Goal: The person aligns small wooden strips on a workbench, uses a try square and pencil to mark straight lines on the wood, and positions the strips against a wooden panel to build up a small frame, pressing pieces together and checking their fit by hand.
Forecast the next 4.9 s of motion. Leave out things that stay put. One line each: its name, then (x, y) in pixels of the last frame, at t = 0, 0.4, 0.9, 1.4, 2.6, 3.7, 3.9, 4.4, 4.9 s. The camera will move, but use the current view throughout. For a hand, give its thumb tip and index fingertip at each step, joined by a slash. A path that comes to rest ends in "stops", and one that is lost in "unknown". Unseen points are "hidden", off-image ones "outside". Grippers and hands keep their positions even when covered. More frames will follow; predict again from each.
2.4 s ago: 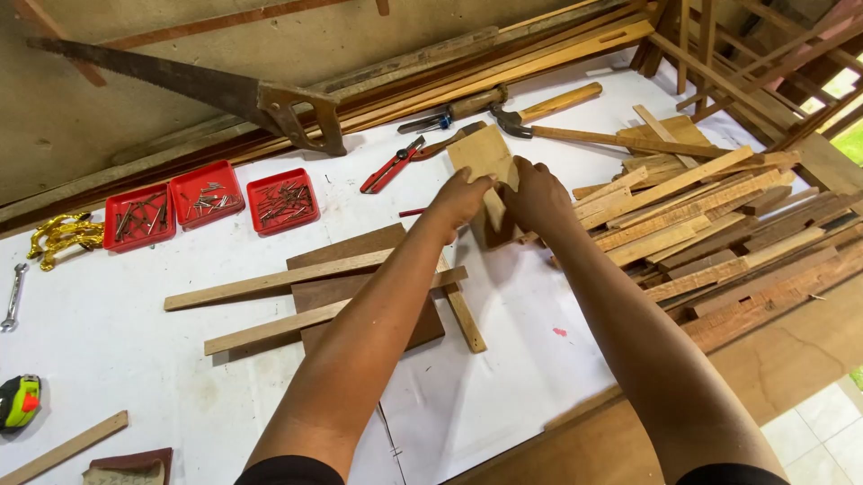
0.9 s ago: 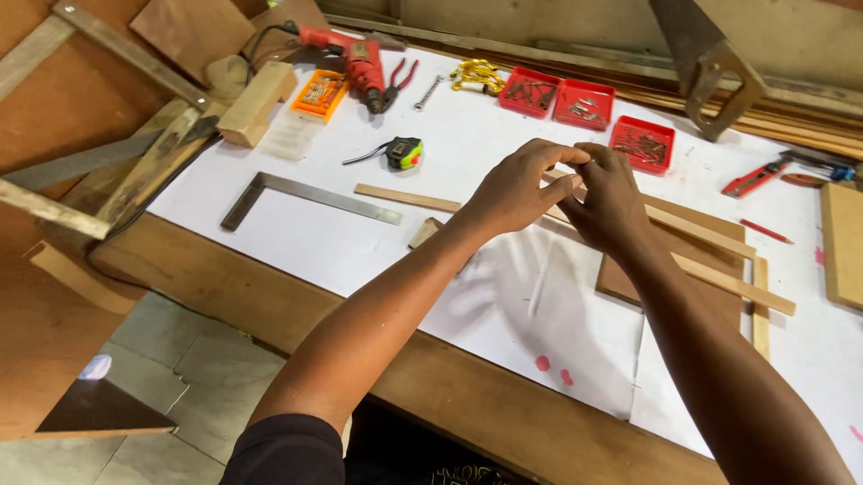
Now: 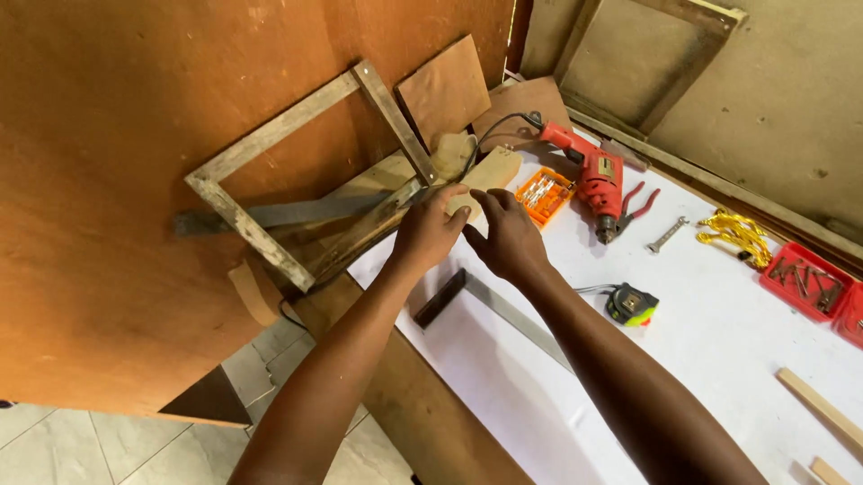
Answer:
wooden block with nails: (483, 182) (471, 180) (520, 175) (734, 332) (696, 382) (777, 443) stops
thin wooden strip: (576, 314) (576, 314) (576, 314) (576, 314) (589, 330) (692, 330) (671, 353) (674, 361) (683, 376)
left hand: (472, 212)/(468, 193) (449, 211)/(444, 190) (494, 222)/(478, 181) (697, 367)/(676, 315) (582, 334)/(595, 309) (663, 352)/(677, 314) (631, 368)/(648, 335) (624, 368)/(637, 321) (641, 374)/(638, 314)
right hand: (469, 231)/(475, 191) (455, 204)/(469, 182) (515, 224)/(524, 178) (711, 355)/(727, 310) (640, 361)/(650, 321) (693, 366)/(688, 340) (655, 395)/(666, 377) (655, 401)/(660, 390) (668, 400)/(676, 353)

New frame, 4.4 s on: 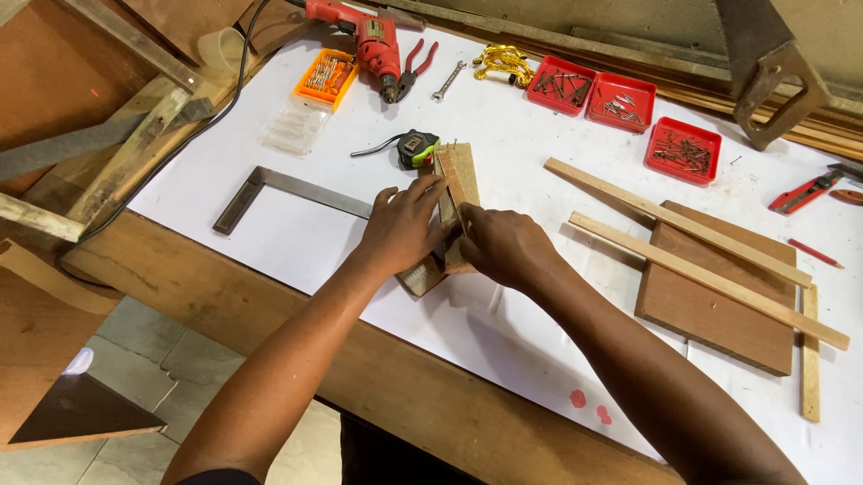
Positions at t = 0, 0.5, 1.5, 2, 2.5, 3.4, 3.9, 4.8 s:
piece of sandpaper: (421, 276) (421, 276) (421, 276) (421, 276) (386, 267) (414, 240) (450, 244) (432, 158)
left hand: (445, 227)/(441, 182) (459, 226)/(442, 176) (455, 215)/(447, 175) (424, 216)/(424, 179) (386, 246)/(393, 213) (395, 228)/(421, 205) (435, 264)/(445, 243) (444, 217)/(432, 173)
right hand: (462, 239)/(469, 230) (471, 233)/(473, 194) (440, 258)/(471, 198) (433, 249)/(437, 206) (403, 282)/(406, 239) (449, 224)/(441, 189) (477, 257)/(452, 229) (457, 194)/(440, 172)

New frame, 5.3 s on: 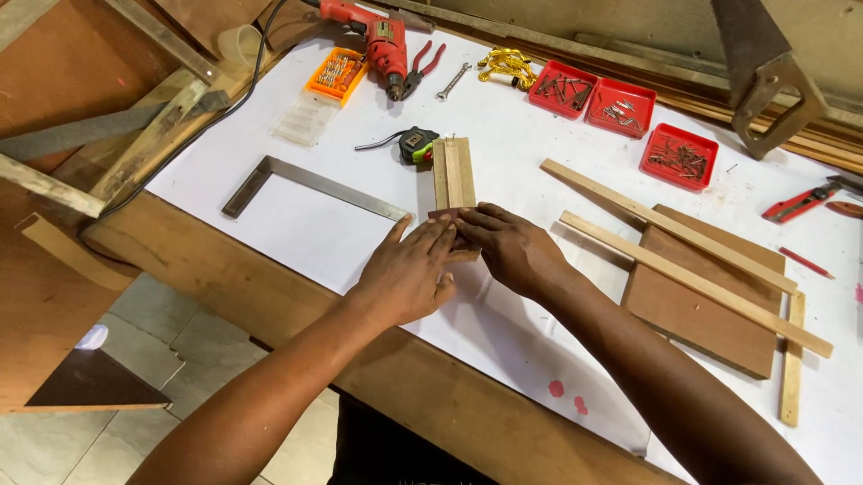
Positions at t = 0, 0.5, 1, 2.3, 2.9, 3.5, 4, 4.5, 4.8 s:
piece of sandpaper: (450, 221) (449, 193) (443, 156) (441, 152) (444, 187) (445, 203) (443, 147) (448, 191) (452, 221)
left hand: (445, 275)/(444, 226) (441, 248)/(443, 203) (439, 205)/(438, 162) (438, 205)/(437, 161) (444, 243)/(442, 197) (446, 255)/(442, 212) (442, 191)/(442, 157) (458, 241)/(448, 198) (448, 273)/(450, 224)
right hand: (482, 238)/(455, 219) (475, 218)/(452, 197) (464, 181)/(446, 162) (462, 184)/(446, 170) (471, 219)/(452, 192) (480, 225)/(454, 206) (459, 177)/(446, 159) (479, 216)/(457, 196) (491, 237)/(459, 222)

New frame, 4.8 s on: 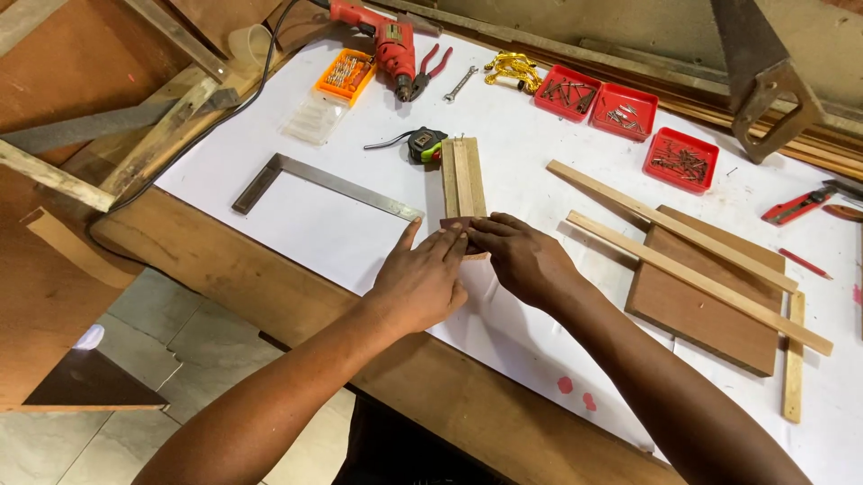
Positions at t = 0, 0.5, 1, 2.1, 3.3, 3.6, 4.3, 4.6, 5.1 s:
piece of sandpaper: (460, 229) (453, 150) (450, 120) (458, 142) (464, 214) (465, 195) (474, 138) (459, 158) (363, 244)
left hand: (454, 280)/(455, 231) (453, 225)/(450, 183) (455, 200)/(450, 161) (462, 213)/(452, 188) (487, 302)/(460, 235) (483, 291)/(455, 217) (480, 206)/(460, 151) (444, 191)/(447, 164) (364, 250)/(362, 240)
right hand: (497, 245)/(465, 229) (476, 202)/(460, 178) (468, 185)/(458, 161) (480, 197)/(464, 179) (493, 253)/(467, 230) (485, 242)/(465, 209) (485, 177)/(475, 145) (484, 189)/(456, 161) (397, 248)/(373, 241)

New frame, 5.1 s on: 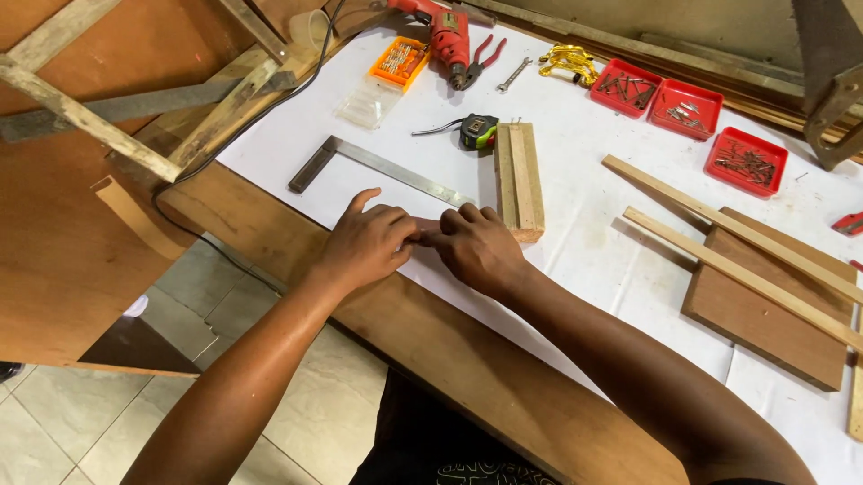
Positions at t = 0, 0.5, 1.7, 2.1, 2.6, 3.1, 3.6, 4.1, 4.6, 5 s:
thin wooden strip: (520, 179) (520, 179) (524, 159) (522, 151) (525, 146) (522, 157) stops
piece of sandpaper: (425, 230) (449, 212) (449, 212) (449, 212) (449, 212) (407, 225) (488, 172) (539, 190) (527, 145) (522, 111)
left hand: (407, 241)/(406, 231) (480, 205)/(473, 193) (506, 203)/(507, 183) (498, 204)/(505, 171) (503, 192)/(501, 171) (413, 256)/(408, 228) (481, 181)/(466, 189) (506, 208)/(499, 191) (497, 201)/(504, 163) (510, 186)/(498, 138)
right hand: (441, 242)/(417, 233) (490, 213)/(485, 196) (515, 208)/(517, 189) (497, 217)/(509, 178) (499, 210)/(510, 165) (425, 259)/(420, 221) (492, 202)/(488, 182) (535, 216)/(513, 186) (516, 191)/(507, 168) (509, 168)/(503, 154)

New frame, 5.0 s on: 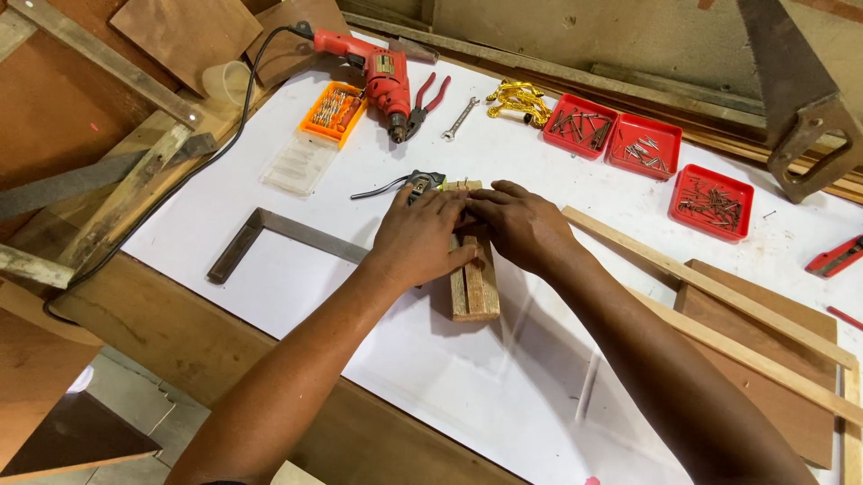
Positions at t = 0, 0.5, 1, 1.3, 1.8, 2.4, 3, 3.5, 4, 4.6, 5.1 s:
thin wooden strip: (473, 263) (473, 263) (473, 263) (473, 263) (476, 267) (481, 324) (475, 237) (469, 224) (474, 241) (474, 227) (469, 236)
piece of sandpaper: (467, 216) (475, 319) (467, 319) (468, 238) (469, 220) (471, 290) (466, 196) (474, 249) (478, 299) (467, 198) (459, 213)
left hand: (475, 250)/(458, 194) (480, 337)/(460, 243) (477, 310)/(461, 244) (478, 305)/(460, 205) (484, 304)/(459, 205) (488, 333)/(463, 231) (481, 262)/(460, 191) (488, 297)/(461, 209) (494, 300)/(464, 213) (478, 275)/(461, 176) (485, 281)/(447, 190)
right hand: (473, 229)/(465, 211) (493, 279)/(472, 253) (491, 281)/(469, 251) (479, 243)/(470, 216) (475, 239)/(464, 220) (483, 263)/(471, 232) (477, 216)/(470, 191) (491, 243)/(475, 215) (511, 273)/(482, 257) (481, 227)/(471, 204) (478, 232)/(467, 204)

